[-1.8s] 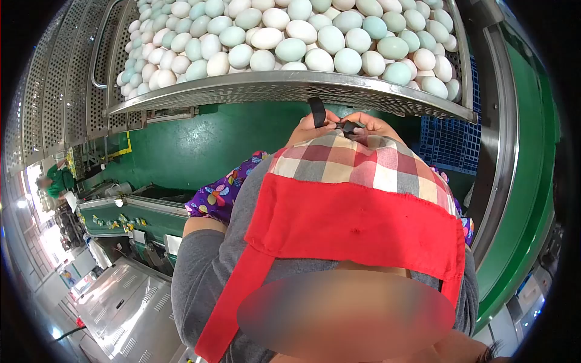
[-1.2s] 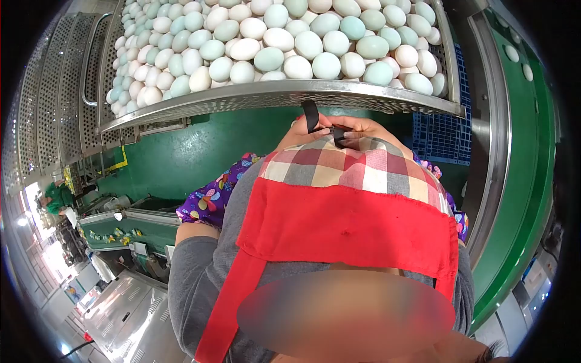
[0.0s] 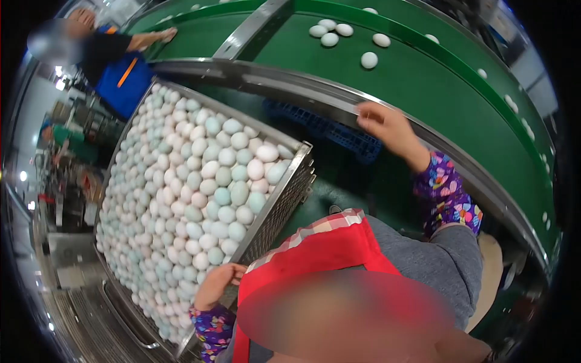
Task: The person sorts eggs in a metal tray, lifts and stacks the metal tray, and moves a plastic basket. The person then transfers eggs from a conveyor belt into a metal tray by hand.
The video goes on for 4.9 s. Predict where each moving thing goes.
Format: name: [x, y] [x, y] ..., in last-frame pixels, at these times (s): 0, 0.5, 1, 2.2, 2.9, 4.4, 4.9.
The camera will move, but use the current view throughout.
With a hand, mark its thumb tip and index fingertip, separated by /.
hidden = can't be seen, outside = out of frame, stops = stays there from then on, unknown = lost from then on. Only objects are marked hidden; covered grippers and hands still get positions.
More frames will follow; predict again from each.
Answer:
handful of duck eggs: [329, 32] [329, 32] [377, 58] [268, 49] [137, 319] hidden hidden
handful of duck eggs: [374, 51] [404, 64] [415, 62] [360, 22] [125, 291] hidden hidden
left hand: [236, 270]/[245, 267] [360, 79]/[348, 59] [381, 67]/[377, 50] [272, 34]/[273, 35] [141, 310]/[136, 315] [153, 322]/[143, 319] unknown
right hand: [362, 124]/[357, 111] [394, 82]/[393, 77] [403, 74]/[402, 67] [360, 14]/[353, 18] [127, 288]/[130, 286] [147, 255]/[132, 246] unknown

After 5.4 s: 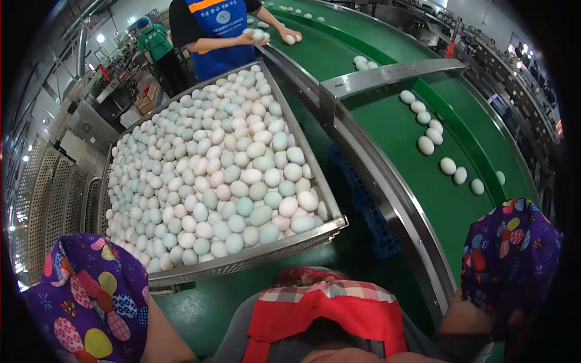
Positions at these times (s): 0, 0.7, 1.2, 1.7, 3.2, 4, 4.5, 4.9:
handful of duck eggs: hidden hidden hidden hidden [475, 203] [475, 216] [376, 141] [135, 200]
handful of duck eggs: hidden hidden hidden hidden [493, 237] [494, 260] [472, 179] [267, 141]

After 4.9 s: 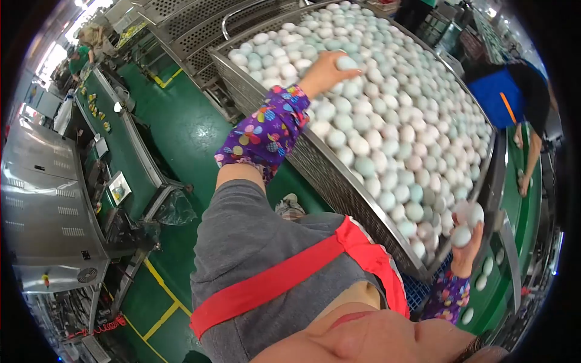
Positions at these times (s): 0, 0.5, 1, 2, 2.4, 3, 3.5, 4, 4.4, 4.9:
handful of duck eggs: [345, 64] [282, 25] [282, 34] hidden hidden hidden hidden hidden hidden hidden
handful of duck eggs: [467, 222] [322, 30] [311, 42] hidden hidden hidden hidden hidden hidden hidden
handful of duck eggs: hidden hidden hidden hidden [436, 297] [427, 330] [427, 327] [426, 322] [422, 329] [451, 304]
left hand: [355, 76]/[348, 63] [296, 33]/[286, 25] [289, 40]/[280, 37] [272, 60]/[275, 50] [365, 91]/[374, 79] [423, 197]/[435, 187] [413, 168]/[421, 159] [413, 171]/[420, 167] [431, 198]/[441, 196] [455, 268]/[466, 264]
right hand: [479, 221]/[472, 207] [313, 30]/[327, 29] [304, 47]/[310, 38] [382, 122]/[391, 114] [429, 286]/[440, 290] [427, 329]/[433, 327] [423, 334]/[424, 339] [428, 315]/[431, 320] [427, 324]/[426, 326] [452, 300]/[457, 299]

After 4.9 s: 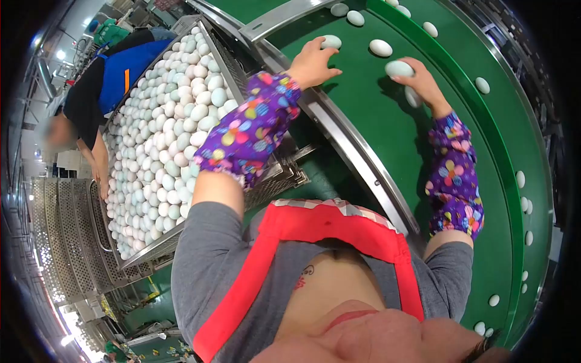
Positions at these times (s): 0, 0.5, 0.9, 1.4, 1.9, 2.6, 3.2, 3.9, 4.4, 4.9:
handful of duck eggs: [403, 78] [395, 72] [402, 86] [446, 115] [265, 95] [133, 184] [127, 183] [109, 211] [109, 229] [114, 234]
handful of duck eggs: [330, 43] [353, 21] [381, 48] [310, 66] [130, 202] [112, 200] hidden hidden hidden hidden
left hand: [337, 72]/[335, 52] [358, 44]/[358, 29] [378, 59]/[383, 52] [321, 94]/[328, 78] [137, 202]/[132, 196] [116, 200]/[116, 197] [125, 191]/[120, 186] [106, 212]/[111, 207] [107, 226]/[108, 226] [120, 236]/[114, 232]
right hand: [394, 77]/[397, 65] [388, 80]/[392, 64] [395, 95]/[398, 81] [443, 110]/[443, 106] [257, 82]/[260, 84] [130, 190]/[136, 179] [125, 190]/[129, 182] [113, 221]/[109, 211] [118, 201]/[114, 202] [117, 200]/[114, 199]

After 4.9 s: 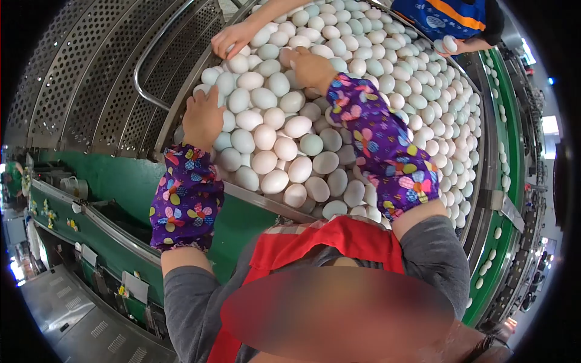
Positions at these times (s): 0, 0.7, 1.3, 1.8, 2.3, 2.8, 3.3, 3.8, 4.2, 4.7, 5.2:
left hand: [222, 110]/[215, 89] [216, 113]/[205, 94] [214, 115]/[203, 99] [214, 111]/[197, 102] [244, 92]/[226, 67] [251, 88]/[238, 67] [275, 131]/[275, 104] [377, 157]/[390, 133] [420, 201]/[433, 183] [416, 189]/[424, 168] [374, 205]/[381, 178]
right hand: [297, 71]/[289, 59] [316, 74]/[312, 53] [301, 88]/[313, 79] [307, 81]/[329, 74] [288, 90]/[296, 69] [268, 116]/[268, 94] [317, 127]/[323, 105] [418, 195]/[431, 182] [435, 206]/[445, 195] [448, 176]/[457, 165] [422, 216]/[427, 201]

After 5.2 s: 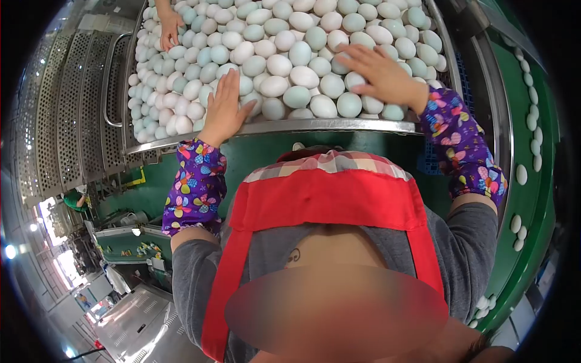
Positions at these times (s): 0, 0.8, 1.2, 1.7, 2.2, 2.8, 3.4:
left hand: [254, 103]/[237, 72] [258, 97]/[240, 69] [245, 122]/[231, 95] [192, 137]/[182, 116] [177, 114]/[163, 96] [173, 112]/[162, 97] [149, 120]/[133, 115]
right hand: [355, 84]/[339, 58] [335, 112]/[317, 86] [324, 108]/[306, 77] [173, 99]/[161, 84] [184, 106]/[171, 94] [158, 90]/[148, 75] [162, 58]/[155, 46]

